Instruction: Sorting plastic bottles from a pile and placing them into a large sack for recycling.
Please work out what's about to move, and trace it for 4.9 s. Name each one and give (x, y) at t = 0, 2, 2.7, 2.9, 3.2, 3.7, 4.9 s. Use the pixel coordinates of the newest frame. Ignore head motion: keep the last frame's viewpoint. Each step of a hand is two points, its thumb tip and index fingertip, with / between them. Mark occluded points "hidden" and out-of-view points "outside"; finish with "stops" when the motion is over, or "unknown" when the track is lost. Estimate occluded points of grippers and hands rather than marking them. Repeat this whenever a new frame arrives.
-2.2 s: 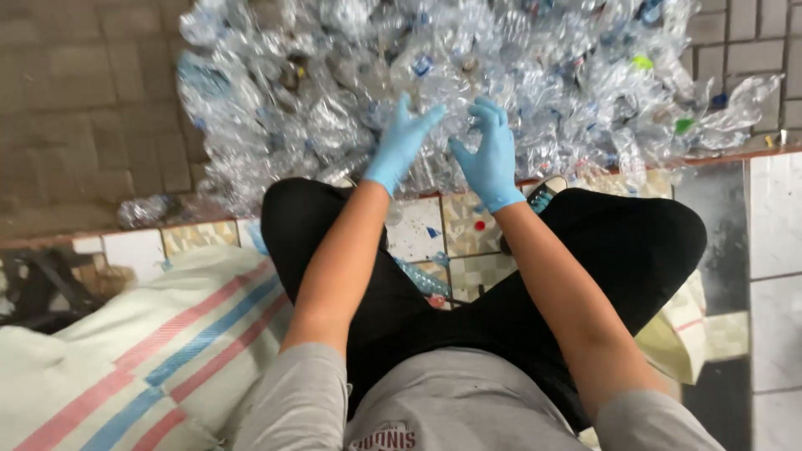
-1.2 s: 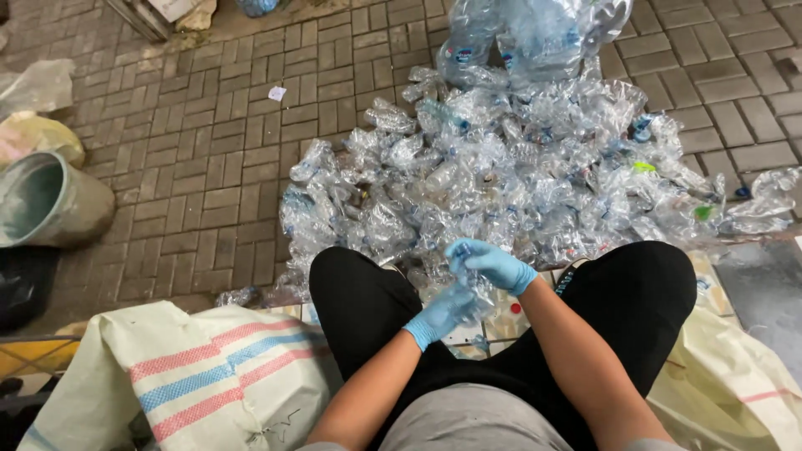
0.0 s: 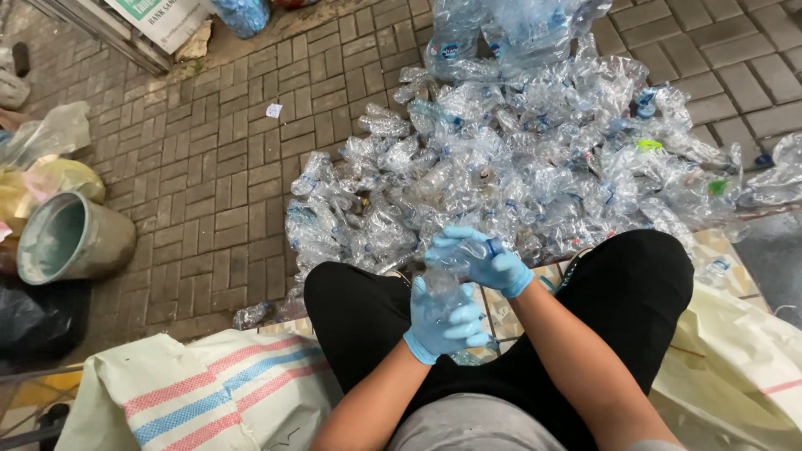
clear crumpled plastic bottle: (449, 276) (479, 283) (452, 254) (449, 254) (445, 261) (484, 306) (466, 277)
left hand: (411, 280)/(466, 287) (471, 300)/(490, 296) (486, 277)/(467, 261) (486, 288)/(472, 270) (495, 303)/(479, 286) (491, 333)/(501, 310) (490, 295)/(489, 285)
right hand: (499, 266)/(446, 232) (487, 246)/(458, 242) (437, 238)/(447, 236) (435, 243)/(446, 237) (432, 252)/(439, 245) (458, 271)/(453, 300) (450, 244)/(461, 272)

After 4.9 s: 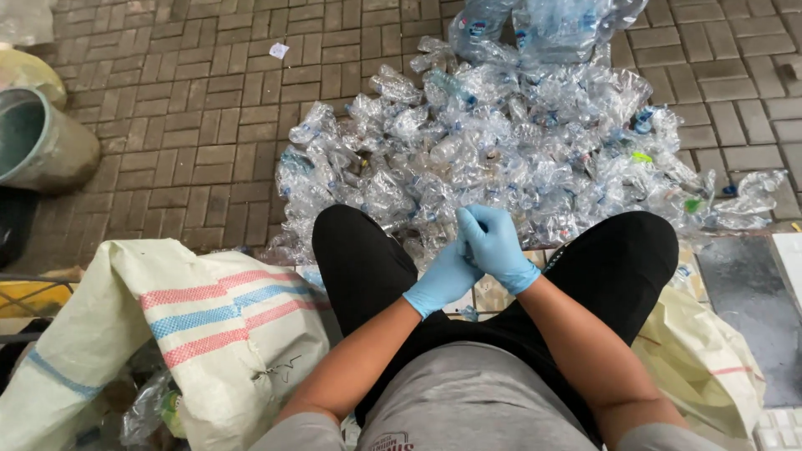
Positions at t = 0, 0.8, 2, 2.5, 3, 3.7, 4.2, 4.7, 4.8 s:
clear crumpled plastic bottle: (466, 248) (360, 257) outside hidden hidden hidden hidden hidden hidden
clear plastic bottle with blue neck ring: hidden hidden hidden hidden hidden (500, 249) (485, 227) (512, 240) (506, 246)
left hand: (485, 269)/(484, 259) (378, 281)/(346, 243) outside outside (341, 276)/(330, 242) (475, 250)/(474, 231) (483, 225)/(477, 232) (492, 264)/(499, 261) (485, 269)/(499, 267)
right hand: (459, 212)/(465, 241) (342, 208)/(349, 203) outside (272, 303)/(238, 299) unknown

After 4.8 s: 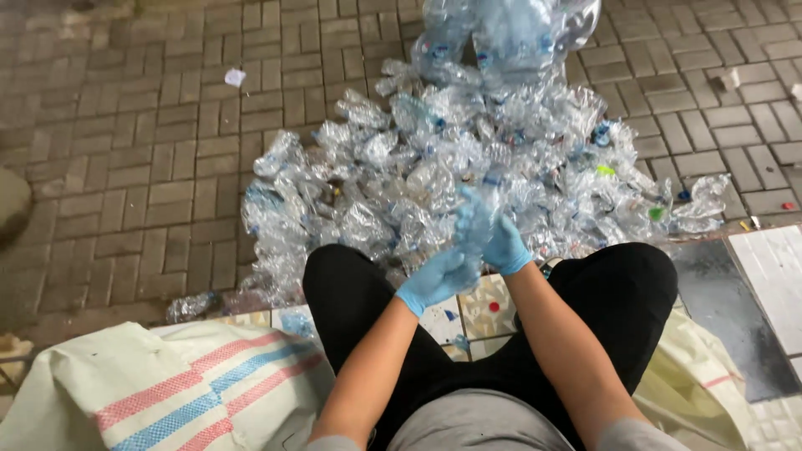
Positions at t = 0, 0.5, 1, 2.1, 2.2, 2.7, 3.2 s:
clear plastic bottle with blue neck ring: (477, 223) (453, 242) (453, 230) (465, 249) (456, 240) (454, 241) (468, 263)
left hand: (459, 249)/(472, 245) (475, 273)/(462, 260) (469, 268)/(464, 255) (450, 239)/(455, 234) (452, 240)/(448, 227) (465, 257)/(456, 243) (486, 291)/(479, 247)
right hand: (504, 213)/(462, 186) (442, 241)/(450, 236) (440, 234)/(455, 223) (462, 207)/(460, 213) (457, 209)/(458, 212) (448, 210)/(455, 210) (483, 226)/(450, 236)

